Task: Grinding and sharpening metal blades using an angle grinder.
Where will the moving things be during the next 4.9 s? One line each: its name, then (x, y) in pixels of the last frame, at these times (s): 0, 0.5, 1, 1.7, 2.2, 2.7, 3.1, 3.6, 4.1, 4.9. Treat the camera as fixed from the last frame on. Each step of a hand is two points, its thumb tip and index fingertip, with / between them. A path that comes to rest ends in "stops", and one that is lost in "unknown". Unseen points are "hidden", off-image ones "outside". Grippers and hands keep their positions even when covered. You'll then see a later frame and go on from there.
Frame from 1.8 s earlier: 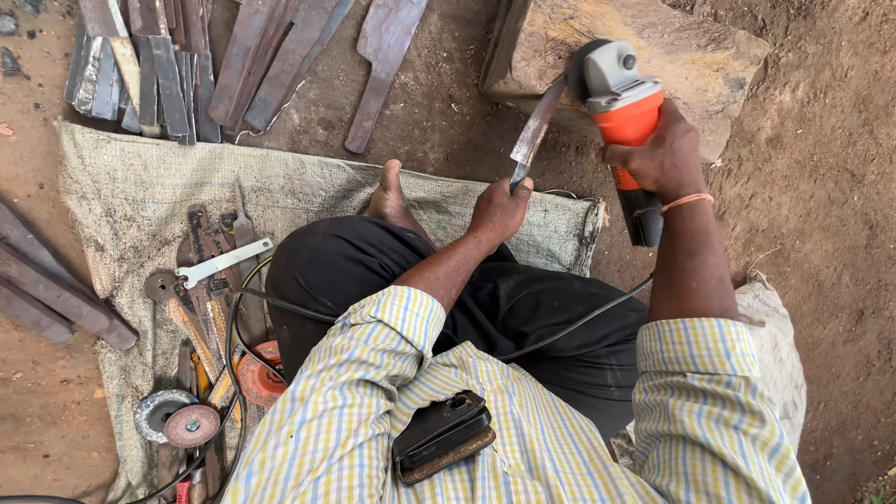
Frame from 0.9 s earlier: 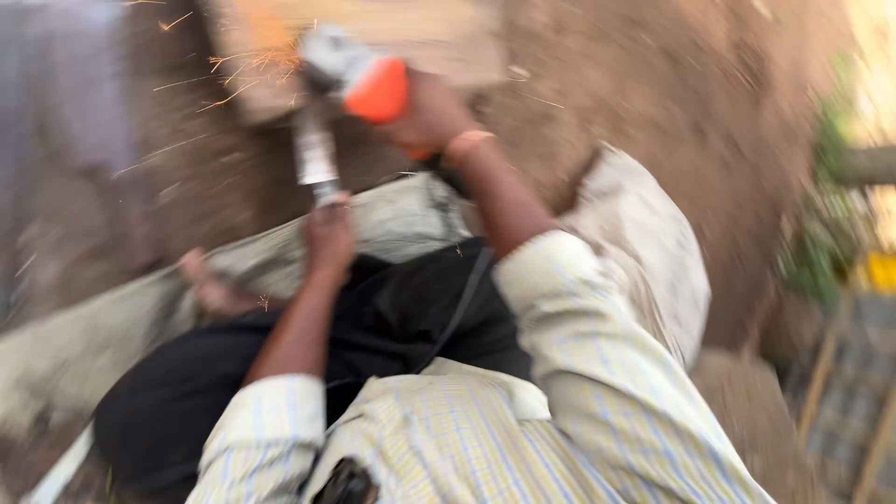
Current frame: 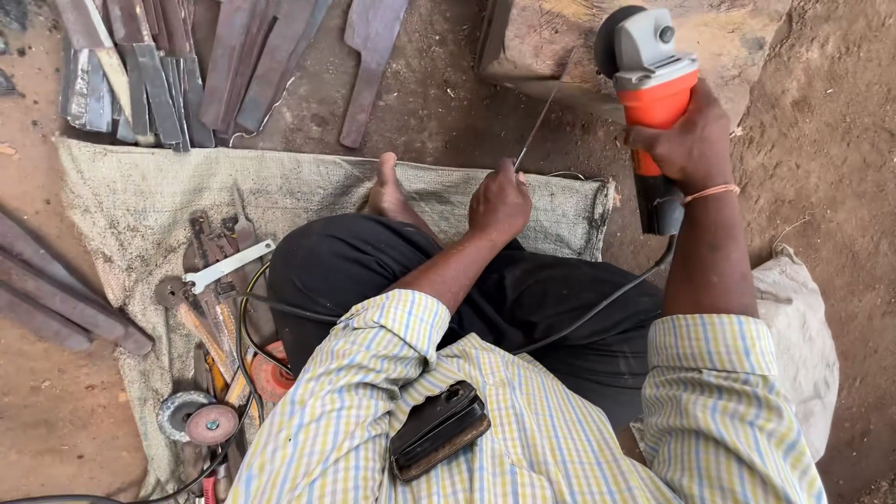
orange angle grinder: (657, 106) (637, 109) (638, 112) (641, 106) (645, 105) (641, 110) (636, 119) (643, 107) (650, 106) (642, 111)
left hand: (521, 179)/(513, 169) (535, 171)/(533, 185) (537, 171)/(532, 187) (539, 171)/(534, 189) (539, 171)/(534, 188) (539, 169)/(534, 185) stops
right hand: (628, 132)/(666, 91) (613, 142)/(645, 95) (615, 145)/(645, 95) (613, 140)/(650, 91) (619, 137)/(657, 93) (619, 141)/(660, 91) (613, 151)/(658, 99) (620, 138)/(660, 94) (630, 140)/(669, 94) (621, 146)/(663, 95)

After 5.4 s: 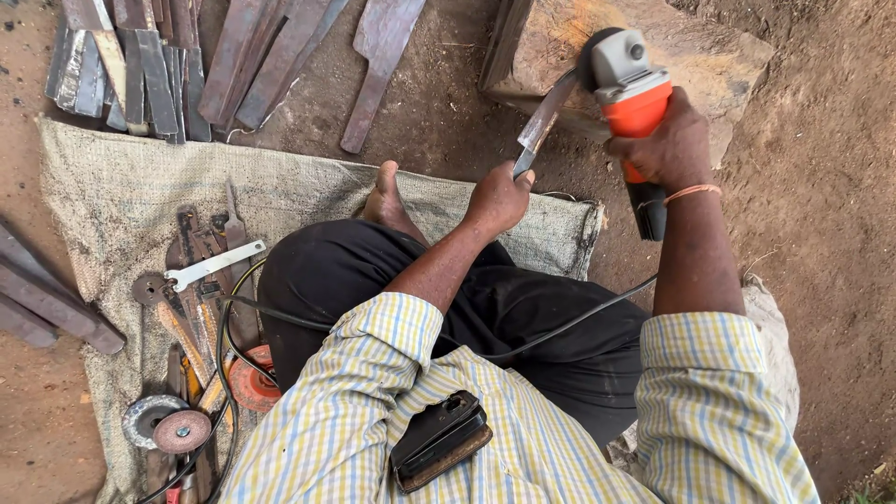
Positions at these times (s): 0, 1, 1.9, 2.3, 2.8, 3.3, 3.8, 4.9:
orange angle grinder: (637, 115) (629, 121) (634, 115) (633, 117) (622, 120) (648, 101) (666, 152) (629, 107)
small steel knife blade: (540, 123) (539, 123) (540, 124) (541, 124) (540, 123) (541, 121) (541, 115) (542, 102)
left hand: (530, 176)/(523, 180) (531, 175)/(520, 178) (531, 176)/(520, 178) (532, 176)/(522, 180) (533, 174)/(522, 178) (529, 177)/(522, 183) (517, 173)/(507, 152) (524, 148)/(514, 152)
right hand: (615, 147)/(653, 108) (610, 157)/(650, 112) (613, 150)/(655, 108) (612, 150)/(656, 104) (600, 154)/(649, 104) (620, 132)/(664, 100) (632, 164)/(673, 134) (607, 146)/(655, 93)

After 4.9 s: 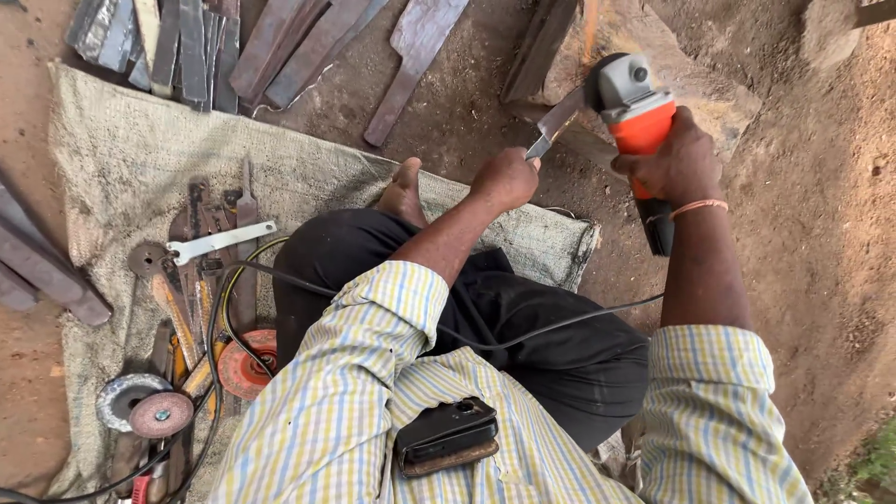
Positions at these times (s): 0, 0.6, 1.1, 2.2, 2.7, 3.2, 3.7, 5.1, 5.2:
orange angle grinder: (643, 133) (654, 129) (653, 128) (656, 126) (636, 141) (629, 142) (636, 138) (612, 150) (614, 147)
right hand: (618, 168)/(668, 123) (626, 161)/(672, 125) (622, 164)/(670, 122) (630, 157)/(675, 122) (615, 173)/(660, 130) (610, 176)/(653, 131) (613, 173)/(659, 130) (597, 183)/(641, 136) (597, 180)/(641, 129)

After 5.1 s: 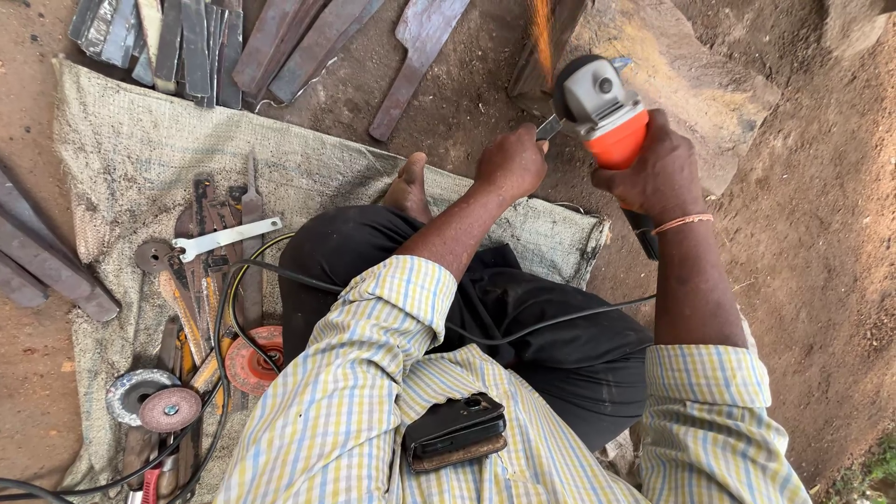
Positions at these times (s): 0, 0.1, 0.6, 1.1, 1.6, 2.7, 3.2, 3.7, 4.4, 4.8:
orange angle grinder: (617, 143) (620, 140) (654, 116) (656, 118) (651, 131) (609, 139) (638, 123) (640, 122) (657, 110) (630, 132)
small steel knife blade: (554, 120) (556, 120) (568, 102) (570, 103) (567, 103) (553, 126) (565, 107) (565, 108) (567, 105) (560, 112)
right hand: (601, 176)/(647, 128) (601, 174)/(648, 122) (626, 147)/(669, 110) (628, 153)/(675, 115) (625, 164)/(673, 127) (593, 172)/(634, 123) (614, 157)/(659, 115) (613, 157)/(661, 115) (626, 142)/(674, 105) (605, 165)/(650, 125)

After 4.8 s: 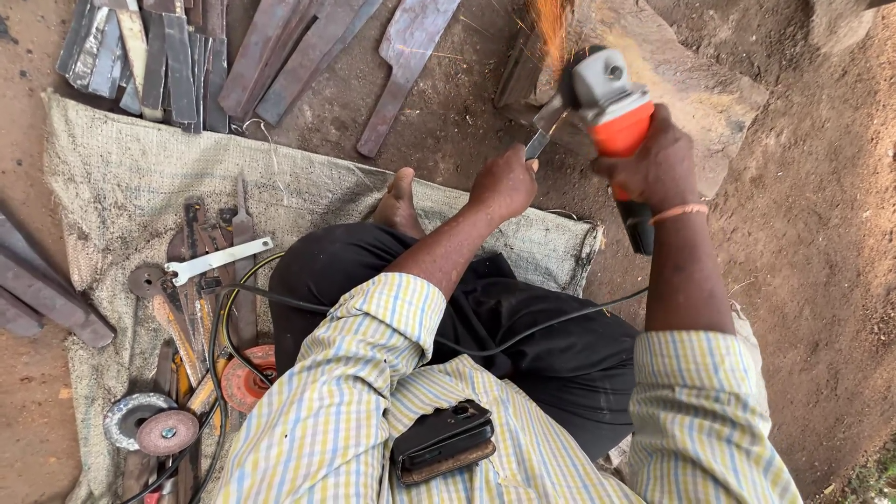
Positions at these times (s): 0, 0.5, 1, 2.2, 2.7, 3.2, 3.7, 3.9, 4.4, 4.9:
orange angle grinder: (620, 133) (625, 127) (629, 126) (616, 134) (614, 129) (636, 112) (670, 104) (691, 137) (685, 183) (683, 181)
small steel knife blade: (550, 116) (552, 114) (552, 113) (547, 116) (547, 114) (551, 107) (558, 108) (540, 100) (571, 107) (548, 100)
left hand: (535, 165)/(522, 166) (535, 164)/(524, 163) (533, 163)/(521, 161) (533, 163)/(522, 164) (532, 163)/(519, 163) (530, 165)/(517, 165) (527, 168)/(514, 170) (506, 158)/(508, 169) (506, 143)/(495, 133) (479, 129)/(467, 120)
right hand: (596, 167)/(640, 126) (603, 158)/(646, 117) (608, 160)/(651, 114) (599, 167)/(638, 121) (594, 161)/(636, 118) (605, 149)/(646, 102) (641, 132)/(676, 105) (656, 154)/(679, 129) (653, 191)/(700, 167) (644, 187)/(699, 158)

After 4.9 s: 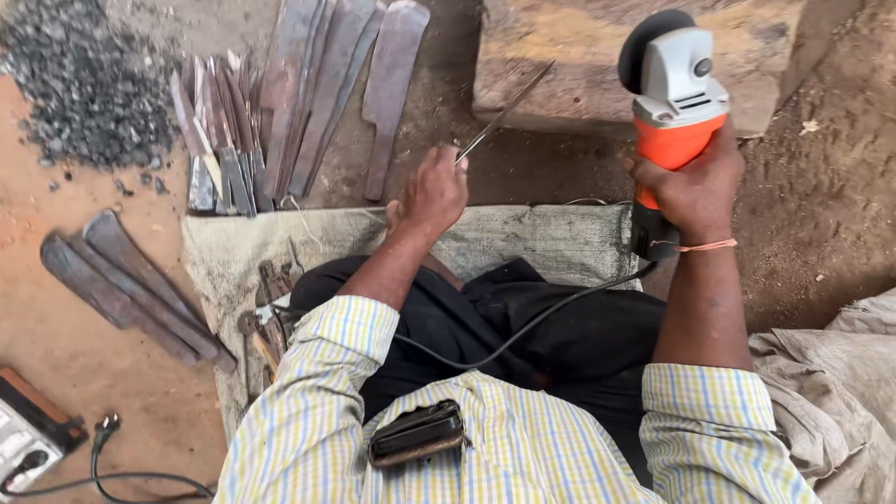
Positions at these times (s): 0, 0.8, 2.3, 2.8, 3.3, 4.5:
orange angle grinder: (676, 140) (668, 141) (723, 255) (733, 267) (700, 238) (678, 240)
small steel knife blade: (497, 119) (514, 113) (510, 44) stops
left hand: (464, 162)/(455, 157) (464, 148)/(453, 130) (402, 425)/(398, 412) (385, 423)/(378, 415) (557, 355)/(578, 315) (584, 328)/(607, 292)
right hand: (632, 161)/(686, 110) (640, 163)/(660, 122) (750, 253)/(724, 216) (759, 268)/(732, 228) (708, 235)/(687, 212) (693, 219)/(674, 201)

